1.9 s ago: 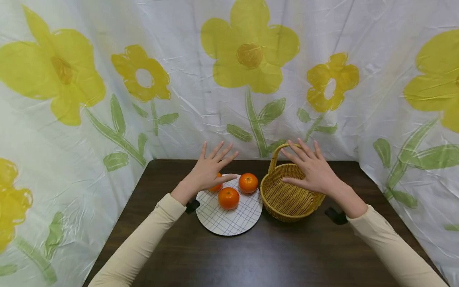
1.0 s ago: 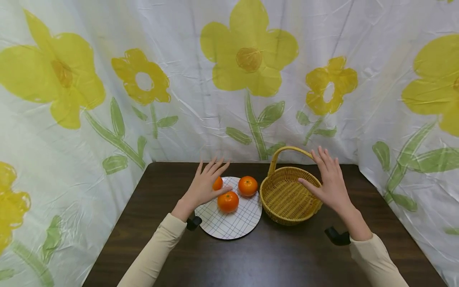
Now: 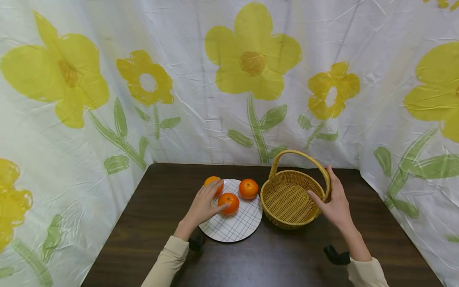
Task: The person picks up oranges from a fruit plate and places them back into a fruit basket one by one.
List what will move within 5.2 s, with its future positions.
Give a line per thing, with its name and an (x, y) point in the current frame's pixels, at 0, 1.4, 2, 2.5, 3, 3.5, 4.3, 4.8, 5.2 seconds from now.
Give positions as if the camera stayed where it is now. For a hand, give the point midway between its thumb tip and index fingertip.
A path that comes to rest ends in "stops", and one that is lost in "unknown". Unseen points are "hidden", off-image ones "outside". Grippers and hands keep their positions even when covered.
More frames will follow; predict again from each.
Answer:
orange: (229, 204) (229, 204) (229, 203) (228, 203) (231, 201) (240, 196) (254, 193) (261, 192) (268, 192)
left hand: (223, 193) (227, 203) (226, 203) (226, 203) (229, 200) (238, 196) (253, 192) (261, 191) (268, 191)
right hand: (317, 181) (314, 201) (312, 206) stops

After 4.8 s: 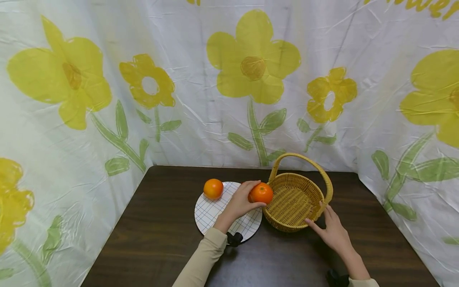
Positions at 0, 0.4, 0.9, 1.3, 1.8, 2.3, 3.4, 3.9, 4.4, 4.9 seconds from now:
orange: (261, 194) (269, 194) (273, 193) (276, 194) (278, 194) (280, 194) (282, 195) (281, 197) (278, 199) (277, 199)
left hand: (261, 193) (268, 193) (273, 192) (276, 192) (279, 192) (280, 192) (282, 194) (282, 191) (280, 191) (277, 192)

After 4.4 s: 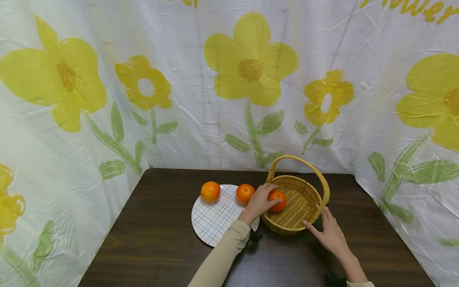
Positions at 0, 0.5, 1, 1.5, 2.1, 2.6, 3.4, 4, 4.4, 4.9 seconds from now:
left hand: (278, 193) (275, 194) (269, 196) (261, 197) (244, 197) (231, 196) (221, 193) (214, 190) (210, 188) (210, 188)

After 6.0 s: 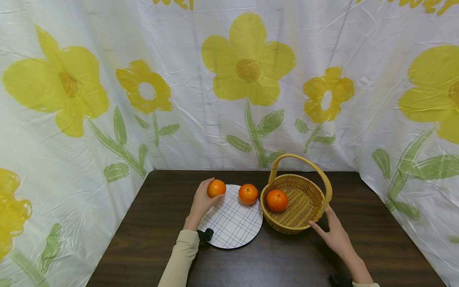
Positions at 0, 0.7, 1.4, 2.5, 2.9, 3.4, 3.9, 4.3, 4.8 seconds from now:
orange: (216, 189) (225, 187) (235, 187) (255, 191) (262, 193) (270, 196) (279, 201) (283, 206) (286, 209)
left hand: (216, 186) (225, 184) (236, 185) (256, 190) (263, 192) (273, 195) (281, 200) (285, 205) (288, 209)

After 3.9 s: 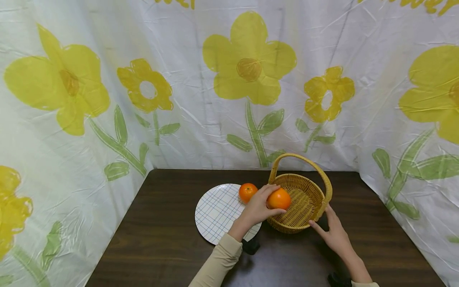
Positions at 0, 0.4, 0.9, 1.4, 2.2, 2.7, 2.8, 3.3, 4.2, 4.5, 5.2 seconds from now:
orange: (279, 200) (283, 205) (286, 209) (290, 210) (295, 210) stops
left hand: (281, 199) (285, 204) (288, 208) (292, 209) (297, 209) (299, 209) (299, 208) (301, 209) (299, 207) (295, 206) (284, 203)

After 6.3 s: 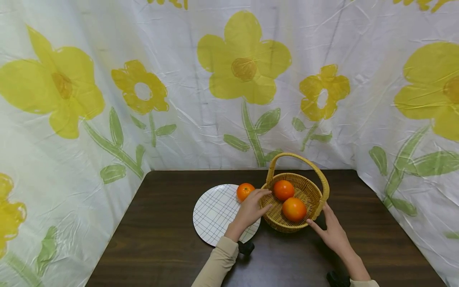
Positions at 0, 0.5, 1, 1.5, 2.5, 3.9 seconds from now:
left hand: (270, 199) (262, 197) (258, 195) (253, 193) (247, 191) (247, 189)

